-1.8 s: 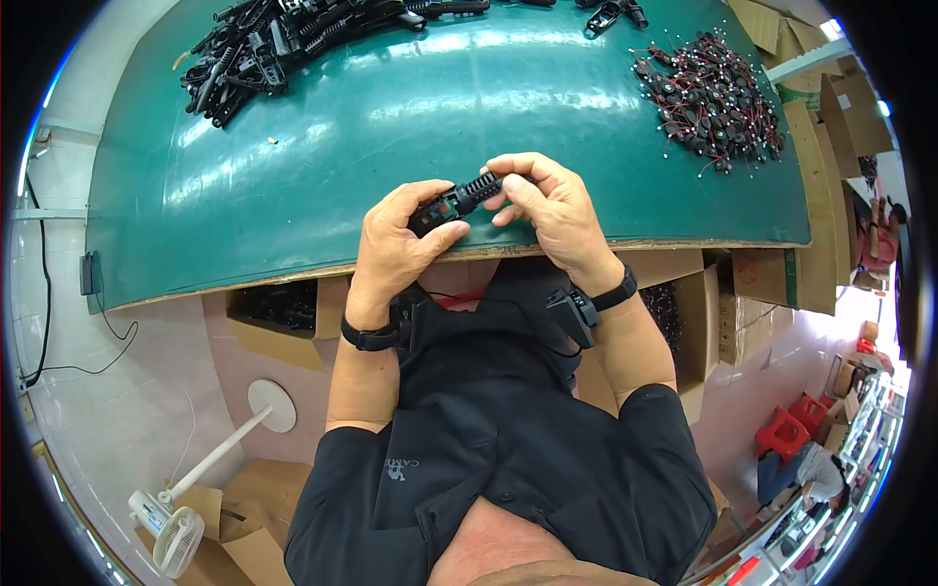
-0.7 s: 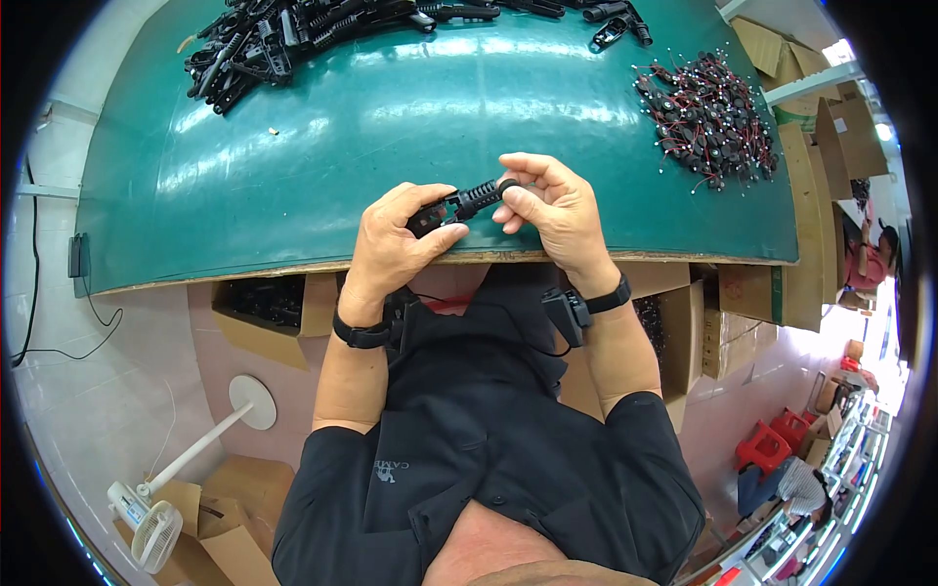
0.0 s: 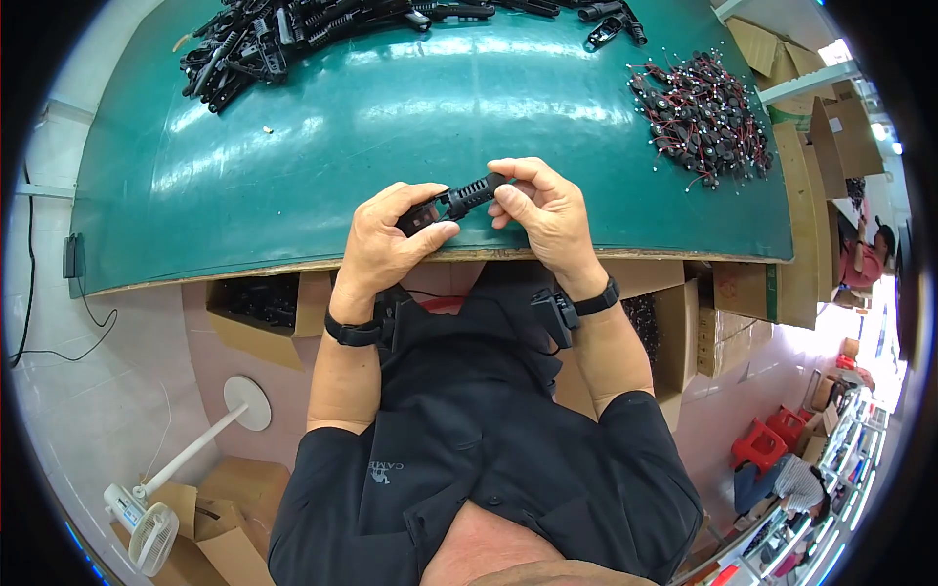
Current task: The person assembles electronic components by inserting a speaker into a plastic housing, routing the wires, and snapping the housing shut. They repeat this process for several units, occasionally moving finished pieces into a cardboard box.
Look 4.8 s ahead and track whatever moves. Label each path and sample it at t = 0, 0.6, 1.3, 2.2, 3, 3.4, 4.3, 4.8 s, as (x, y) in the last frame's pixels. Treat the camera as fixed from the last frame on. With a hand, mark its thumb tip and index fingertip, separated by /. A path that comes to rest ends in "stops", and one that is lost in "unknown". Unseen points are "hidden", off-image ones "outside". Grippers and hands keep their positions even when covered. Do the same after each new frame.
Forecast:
black ribbed plastic housing: (446, 207) (449, 210) (446, 211) (440, 205) (447, 208) (446, 211) (451, 213) (427, 212)
round black speaker with red wires: (498, 183) (506, 188) (492, 188) (479, 179) hidden hidden hidden hidden
left hand: (454, 230)/(443, 192) (455, 231)/(445, 190) (452, 234)/(441, 197) (445, 231)/(435, 193) (452, 234)/(444, 199) (447, 239)/(442, 205) (456, 241)/(457, 204) (427, 237)/(421, 195)
right hand: (497, 190)/(491, 167) (506, 199)/(501, 174) (498, 199)/(489, 175) (471, 216)/(480, 167) (451, 235)/(479, 142) (439, 244)/(473, 128) (444, 246)/(474, 137) (430, 226)/(430, 160)

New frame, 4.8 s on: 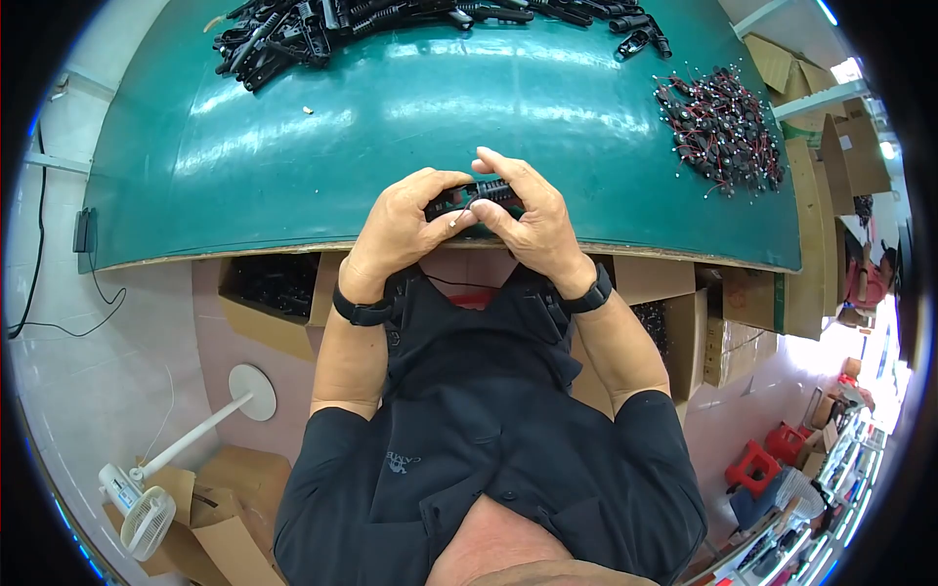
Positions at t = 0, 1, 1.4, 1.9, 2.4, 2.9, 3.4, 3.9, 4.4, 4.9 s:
black ribbed plastic housing: (469, 199) (355, 163) (356, 155) stops
black ribbed plastic housing: hidden (535, 37) (525, 187) (523, 178) (462, 179) (474, 182) (483, 180) (507, 199) (518, 206) (511, 216)
round black speaker with red wires: hidden hidden hidden hidden hidden hidden (684, 144) (646, 170) (623, 192) (636, 214)
round black speaker with red wires: hidden hidden hidden hidden hidden (643, 133) (620, 115) stops
round black speaker with red wires: hidden hidden hidden hidden (704, 167) (677, 149) (637, 149) stops
left hand: (472, 221)/(468, 180) (325, 172)/(313, 141) (520, 197)/(516, 156) (520, 179)/(504, 140) (468, 165)/(460, 138) (502, 189)/(479, 148) (507, 191)/(489, 152) (520, 217)/(513, 174) (530, 228)/(531, 181) (520, 239)/(526, 191)
right hand: (476, 210)/(482, 147) (545, 61)/(552, 53) (563, 197)/(554, 184) (550, 229)/(556, 210) (700, 168)/(709, 161) (689, 158)/(696, 147) (677, 152)/(683, 139) (640, 178)/(642, 149) (617, 201)/(618, 172) (631, 217)/(637, 194)

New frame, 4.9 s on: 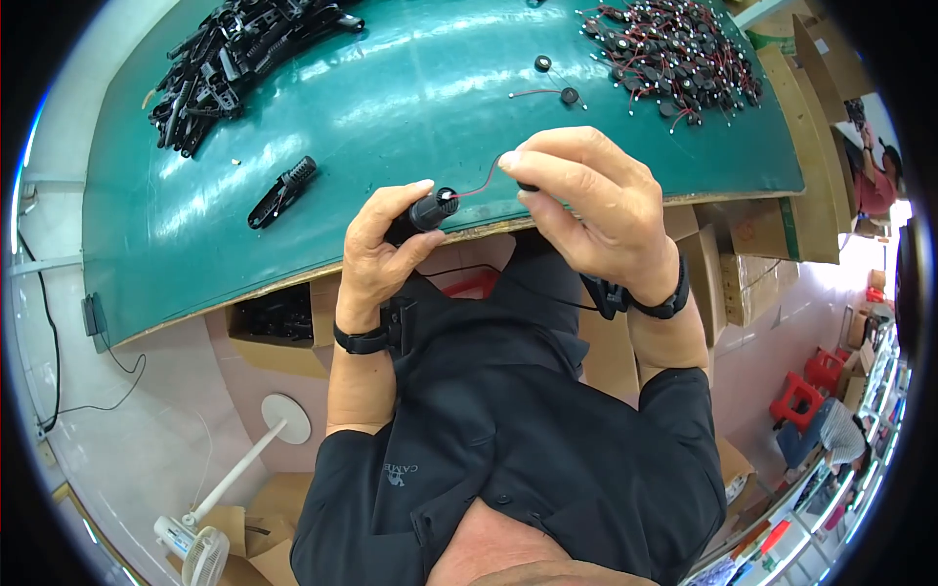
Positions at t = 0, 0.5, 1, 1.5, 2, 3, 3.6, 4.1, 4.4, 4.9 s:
black ribbed plastic housing: (421, 215) (415, 221) (417, 221) (416, 223) (429, 217) (434, 213) (434, 213) (440, 215) (438, 213) (430, 205)
round black speaker with red wires: (528, 183) hidden hidden hidden (476, 204) (492, 193) (488, 190) (485, 193) (481, 190) hidden
right hand: (531, 186)/(510, 161) (519, 224)/(507, 202) (500, 244)/(488, 221) (491, 241)/(475, 220) (490, 213)/(476, 188) (493, 199)/(489, 182) (487, 204)/(483, 183) (485, 204)/(477, 178) (481, 203)/(470, 171) (453, 218)/(475, 145)

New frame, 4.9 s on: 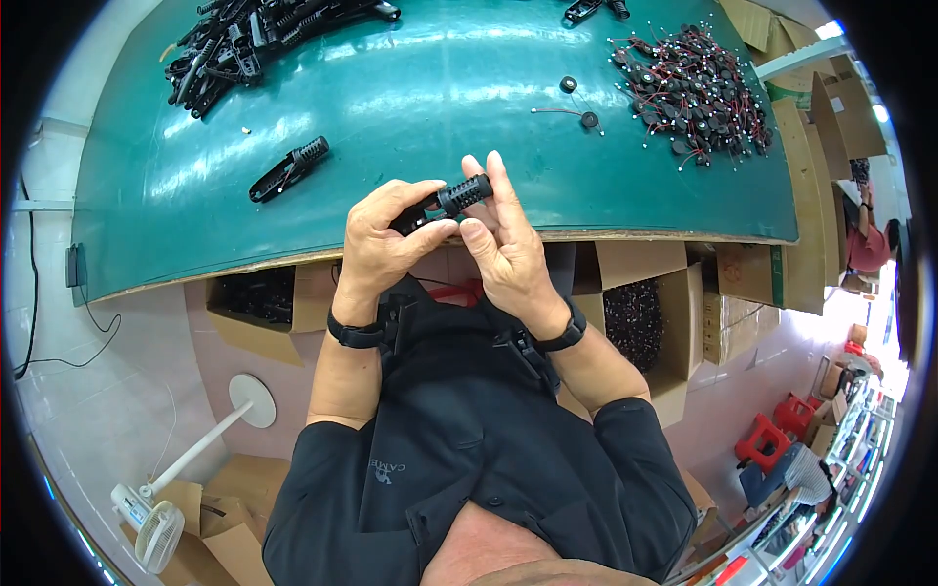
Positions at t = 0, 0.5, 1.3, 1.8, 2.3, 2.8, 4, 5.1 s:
black ribbed plastic housing: (443, 205) (438, 207) (450, 221) (448, 218) (442, 214) (430, 206) (351, 186) (280, 156)
left hand: (454, 227)/(442, 184) (450, 230)/(440, 186) (451, 238)/(450, 198) (450, 242)/(450, 200) (448, 240)/(446, 195) (439, 232)/(435, 188) (361, 210)/(344, 172) (305, 191)/(280, 161)
right hand: (464, 222)/(497, 153) (457, 228)/(487, 155) (443, 242)/(485, 143) (445, 244)/(493, 142) (437, 243)/(490, 141) (428, 250)/(492, 143) (460, 212)/(480, 147) (500, 61)/(510, 37)

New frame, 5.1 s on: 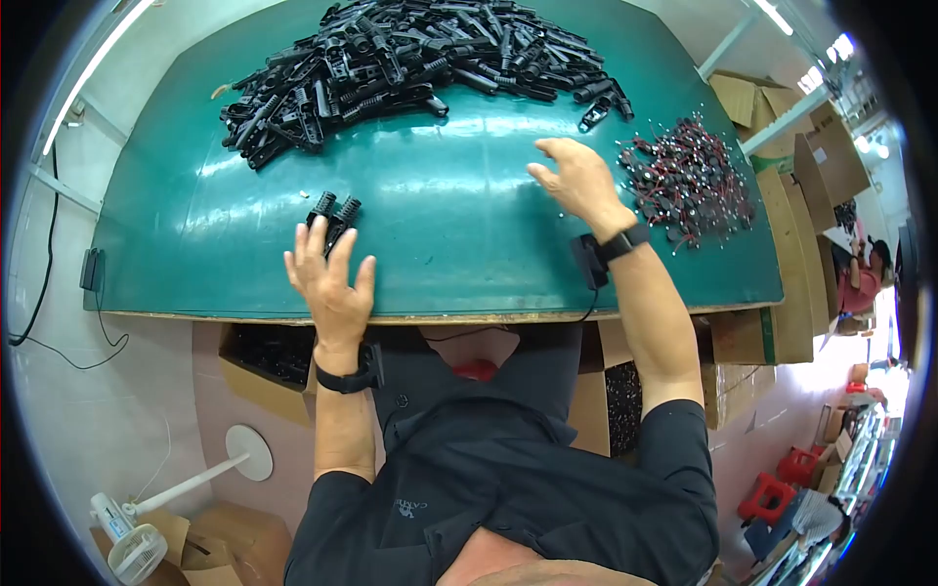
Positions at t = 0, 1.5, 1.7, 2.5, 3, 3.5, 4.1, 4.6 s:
black ribbed plastic housing: hidden (428, 261) (428, 265) (450, 269) (459, 294) (467, 299) stops
round black speaker with red wires: (586, 190) (586, 190) (585, 187) (555, 212) (574, 289) hidden hidden hidden
left hand: (365, 262)/(350, 232) (434, 259)/(425, 228) (434, 260)/(425, 228) (458, 283)/(452, 243) (477, 315)/(475, 265) (482, 322)/(480, 273) (484, 325)/(481, 281) (480, 324)/(478, 283)
right hand: (534, 167)/(542, 145) (588, 194)/(596, 179) (583, 190)/(587, 175) (561, 212)/(556, 196) (571, 293)/(581, 267) (554, 319)/(559, 309) (539, 325)/(546, 321) (527, 320)/(533, 310)

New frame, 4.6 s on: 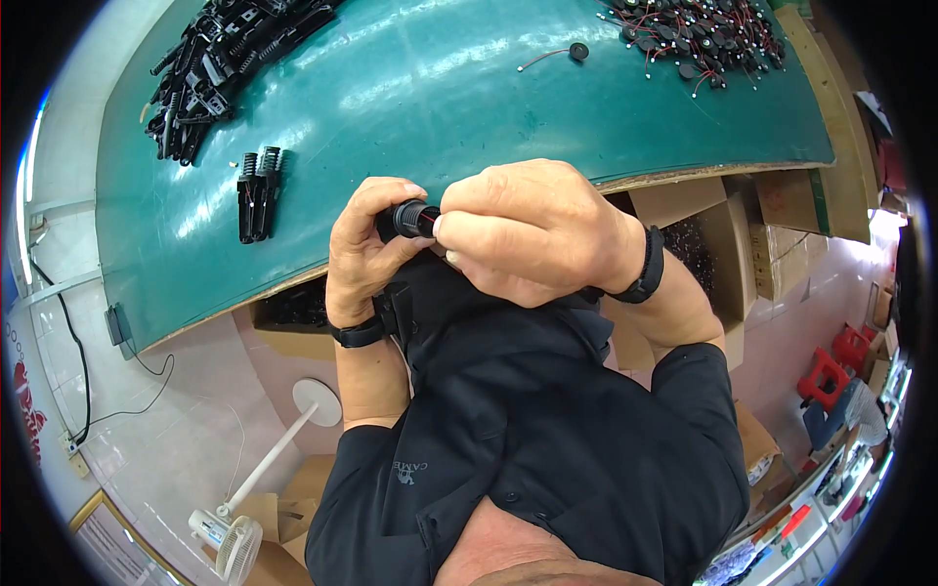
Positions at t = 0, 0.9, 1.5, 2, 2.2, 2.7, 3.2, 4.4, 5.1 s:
black ribbed plastic housing: (406, 221) (413, 207) (414, 207) (415, 202) (417, 204) (424, 205) (429, 204) hidden (433, 206)
round black speaker with red wires: hidden (451, 179) (452, 173) (455, 169) (454, 174) (464, 175) (477, 171) (479, 174) (482, 177)
left hand: (435, 240)/(410, 193) (437, 232)/(415, 182) (436, 229)/(417, 183) (434, 225)/(415, 182) (436, 226)/(417, 183) (437, 229)/(421, 184) (440, 228)/(426, 179) unknown
right hand: (461, 238)/(449, 231) (449, 201)/(457, 181) (461, 190)/(462, 175) (461, 187)/(455, 164) (461, 188)/(447, 157) (470, 184)/(455, 165) (473, 182)/(466, 162) (479, 183)/(468, 167) (488, 192)/(467, 165)

